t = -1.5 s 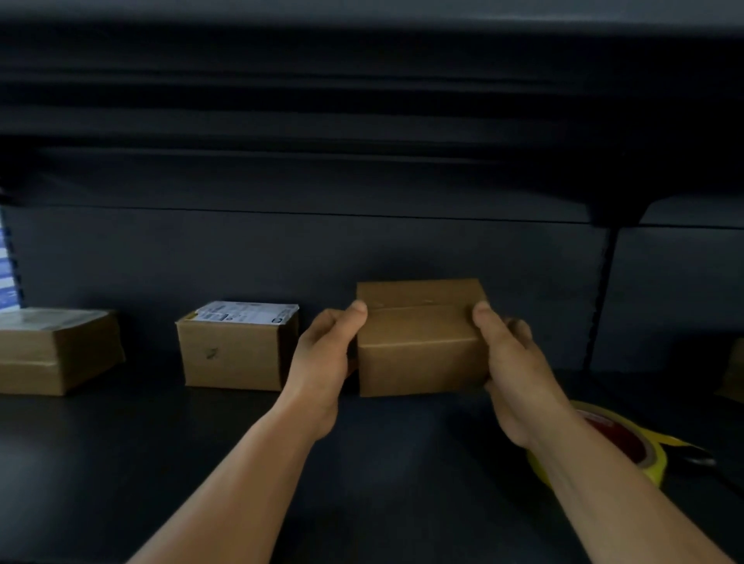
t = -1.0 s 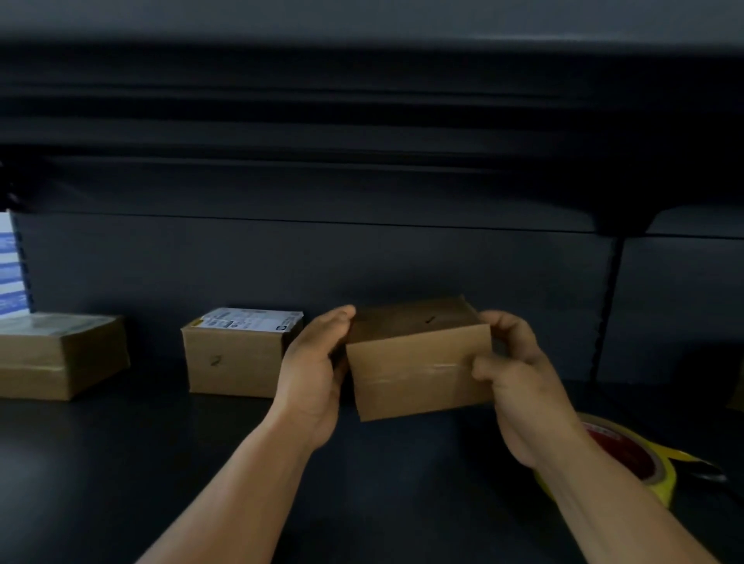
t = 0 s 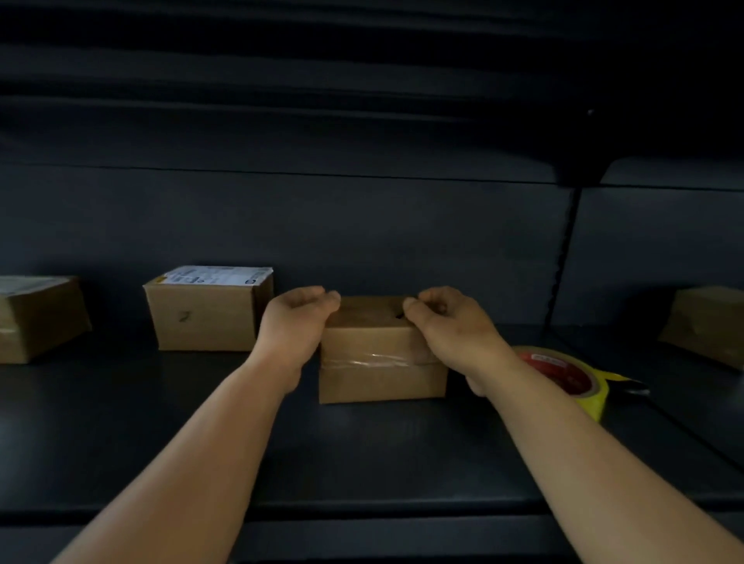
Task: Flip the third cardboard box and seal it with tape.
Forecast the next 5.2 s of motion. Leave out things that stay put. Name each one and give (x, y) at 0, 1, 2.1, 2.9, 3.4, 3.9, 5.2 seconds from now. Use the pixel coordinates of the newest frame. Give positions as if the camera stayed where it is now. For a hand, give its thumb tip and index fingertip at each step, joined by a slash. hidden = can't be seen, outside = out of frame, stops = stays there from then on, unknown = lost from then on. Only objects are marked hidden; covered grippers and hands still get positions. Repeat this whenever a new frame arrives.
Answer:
small brown cardboard box: (381, 350) (410, 359) (418, 360) stops
yellowish roll of packing tape: (560, 381) (557, 398) (556, 284) (490, 222) (490, 239) (480, 241) (495, 250)
left hand: (338, 288)/(326, 282) (433, 374)/(399, 285) (538, 291)/(535, 235) (441, 242)/(445, 226) (452, 228)/(451, 239) (445, 223)/(455, 239) (462, 232)/(460, 240)
right hand: (403, 289)/(412, 287) (590, 439)/(527, 395) (535, 308)/(517, 262) (455, 265)/(474, 202) (462, 277)/(480, 221) (461, 273)/(474, 221) (465, 281)/(480, 233)

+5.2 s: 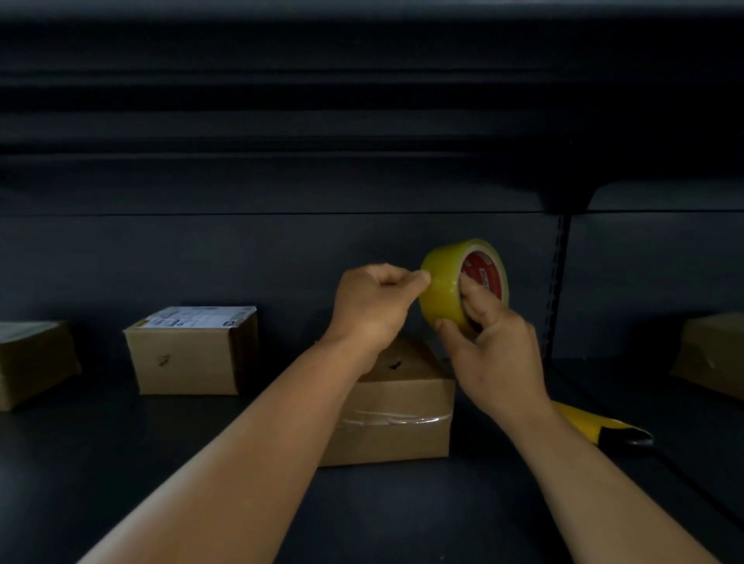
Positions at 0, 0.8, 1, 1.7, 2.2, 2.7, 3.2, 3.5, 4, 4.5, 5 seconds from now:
yellowish roll of packing tape: (464, 287) (470, 292) (468, 294) (468, 295) (453, 298) (452, 272) (451, 279) (469, 290) (496, 316) (493, 335) (493, 341)
left hand: (430, 268)/(428, 277) (441, 264)/(430, 253) (444, 264)/(446, 260) (457, 260)/(449, 245) (442, 251)/(442, 236) (388, 247)/(368, 230) (381, 286)/(370, 274) (355, 289)/(340, 281) (333, 317)/(324, 305) (347, 332)/(333, 319) (355, 335)/(339, 323)
right hand: (436, 319)/(451, 268) (445, 313)/(456, 278) (443, 313)/(456, 271) (452, 310)/(456, 274) (445, 296)/(449, 267) (447, 286)/(463, 264) (466, 263)/(461, 243) (477, 272)/(485, 249) (501, 285)/(497, 251) (492, 301)/(481, 268) (492, 305)/(474, 272)

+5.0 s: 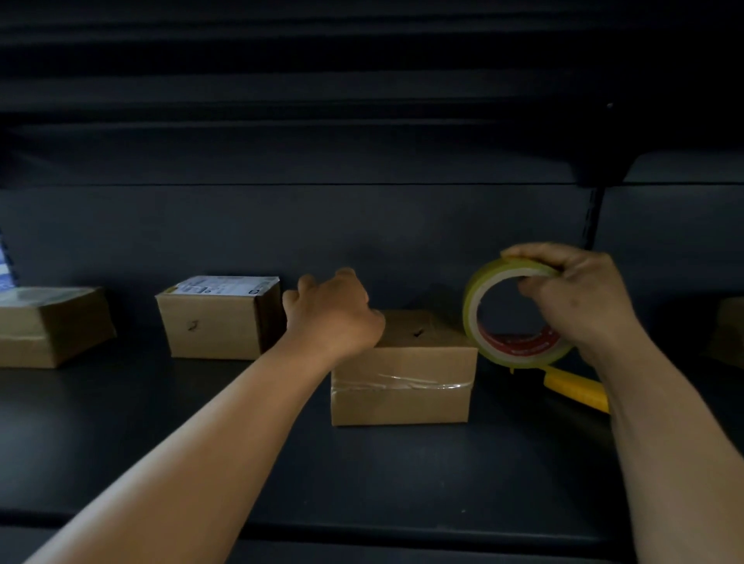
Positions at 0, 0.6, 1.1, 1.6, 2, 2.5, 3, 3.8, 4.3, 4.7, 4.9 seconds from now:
small brown cardboard box: (402, 369) (417, 365) (401, 366) (394, 369) (417, 333) (415, 343) (381, 349) (389, 349) (350, 372) (360, 369) (360, 372)
yellowish roll of packing tape: (518, 313) (514, 316) (512, 319) (512, 319) (479, 215) (470, 230) (478, 296) (436, 254) (407, 279) (480, 313) (482, 325)
left hand: (378, 304)/(363, 293) (443, 367)/(414, 305) (431, 393)/(414, 294) (456, 394)/(452, 299) (467, 314)/(419, 222) (428, 322)/(398, 244) (377, 337)/(358, 271) (407, 322)/(381, 243) (336, 374)/(325, 294) (339, 369)/(334, 292) (333, 372)/(339, 296)
right hand: (518, 277)/(502, 243) (515, 277)/(496, 247) (514, 282)/(495, 255) (510, 283)/(497, 254) (471, 241)/(463, 229) (490, 228)/(486, 221) (486, 293)/(477, 263) (430, 253)/(450, 237) (416, 254)/(411, 220) (476, 285)/(445, 255) (481, 298)/(447, 269)

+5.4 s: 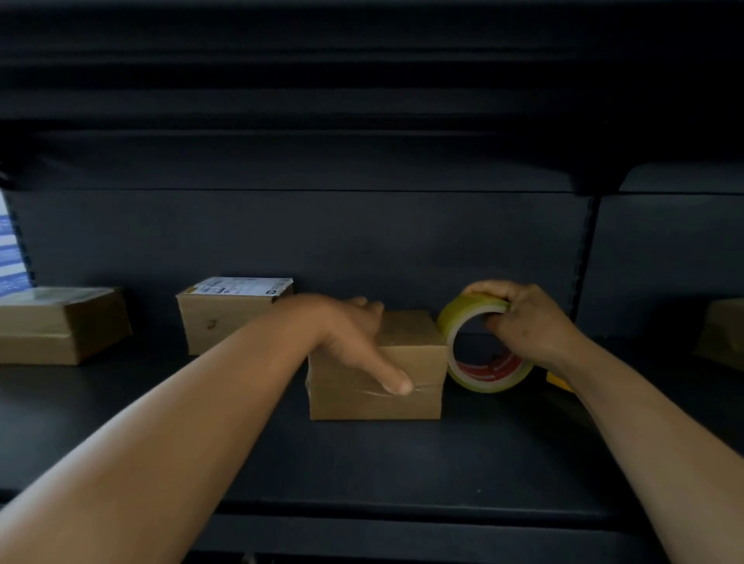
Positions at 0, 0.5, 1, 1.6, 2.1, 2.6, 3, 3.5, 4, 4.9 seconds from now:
small brown cardboard box: (377, 365) (377, 364) (370, 343) (363, 340) (352, 341) (330, 350) (321, 355) (317, 364) (323, 366) (327, 359)
yellowish roll of packing tape: (486, 343) (483, 336) (447, 249) (501, 334) (457, 353) (445, 321) (432, 310) (433, 304) (434, 304) (431, 314)
left hand: (412, 379)/(386, 299) (452, 380)/(457, 302) (426, 321)/(413, 249) (416, 315)/(408, 240) (398, 310)/(411, 245) (386, 270)/(356, 288) (384, 282)/(401, 273) (386, 274)/(393, 264) (382, 288)/(402, 269) (400, 284)/(418, 249)
right hand: (483, 318)/(458, 290) (476, 316)/(453, 285) (443, 231)/(461, 188) (501, 314)/(478, 280) (460, 335)/(437, 298) (412, 311)/(414, 262) (418, 242)/(399, 256) (409, 258)/(403, 267) (410, 260)/(399, 267) (476, 321)/(480, 303)

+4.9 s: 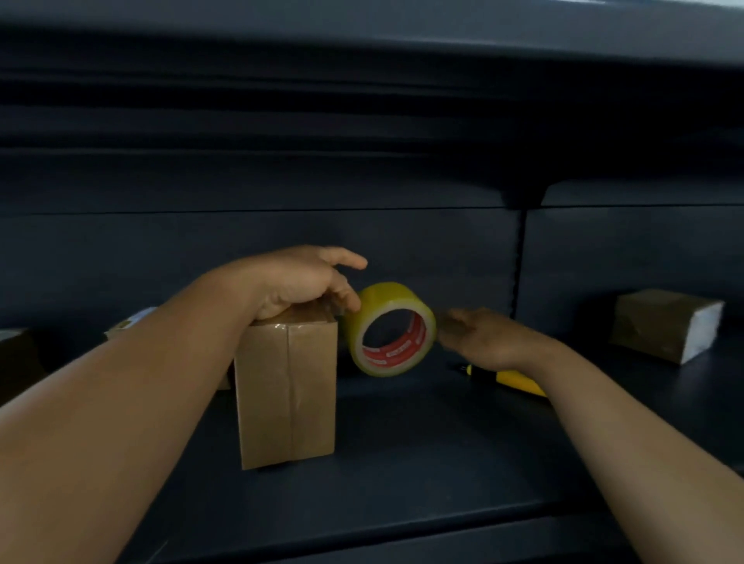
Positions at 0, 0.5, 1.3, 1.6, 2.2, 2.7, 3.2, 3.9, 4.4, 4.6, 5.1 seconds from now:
small brown cardboard box: (287, 386) (306, 382) (300, 387) (300, 388) (297, 390) stops
yellowish roll of packing tape: (389, 329) (406, 341) (380, 344) (372, 334) (383, 338) (381, 343) (367, 352) (403, 334) (433, 363) (438, 368) (443, 381)
yellow and black utility knife: (520, 381) (518, 385) (467, 387) (450, 395) (501, 389) (505, 395) (510, 404) stops
left hand: (358, 302)/(373, 267) (369, 277)/(384, 262) (350, 271)/(362, 258) (351, 273)/(361, 260) (351, 269)/(361, 259) (355, 269)/(366, 261) (355, 272)/(366, 264) (356, 278)/(365, 264) (353, 284)/(372, 272) (350, 292)/(373, 275) (352, 299)/(377, 281)
right hand: (431, 332)/(433, 314) (487, 376)/(460, 340) (382, 321)/(356, 278) (363, 346)/(337, 304) (444, 343)/(430, 321) (353, 324)/(369, 275) (341, 328)/(359, 303) (419, 286)/(422, 291) (440, 306)/(432, 311) (445, 313)/(428, 328) (442, 351)/(425, 345)

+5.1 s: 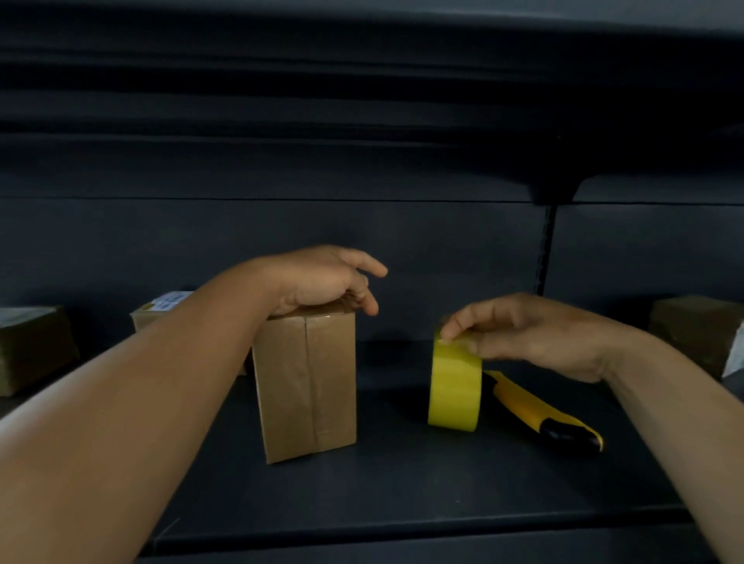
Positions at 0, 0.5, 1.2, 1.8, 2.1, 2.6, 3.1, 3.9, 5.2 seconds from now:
small brown cardboard box: (306, 381) (306, 382) (304, 381) (307, 380) (310, 379) (311, 378) (308, 380) (331, 359) (374, 316)
yellowish roll of packing tape: (456, 380) (447, 382) (505, 322) (501, 362) stops
left hand: (366, 291)/(392, 274) (369, 292)/(391, 279) (366, 279)/(389, 265) (369, 251)/(384, 254) (368, 226)/(385, 244) (351, 205)/(342, 204) (310, 185)/(308, 200) (337, 440)/(276, 327) (357, 310)/(328, 275)
right hand: (457, 348)/(439, 341) (466, 371)/(429, 312) (486, 339)/(517, 336) (395, 289)/(401, 305) (349, 270)/(347, 300) (396, 287)/(391, 286) (311, 286)/(335, 261) (366, 299)/(348, 318) (421, 287)/(418, 279)

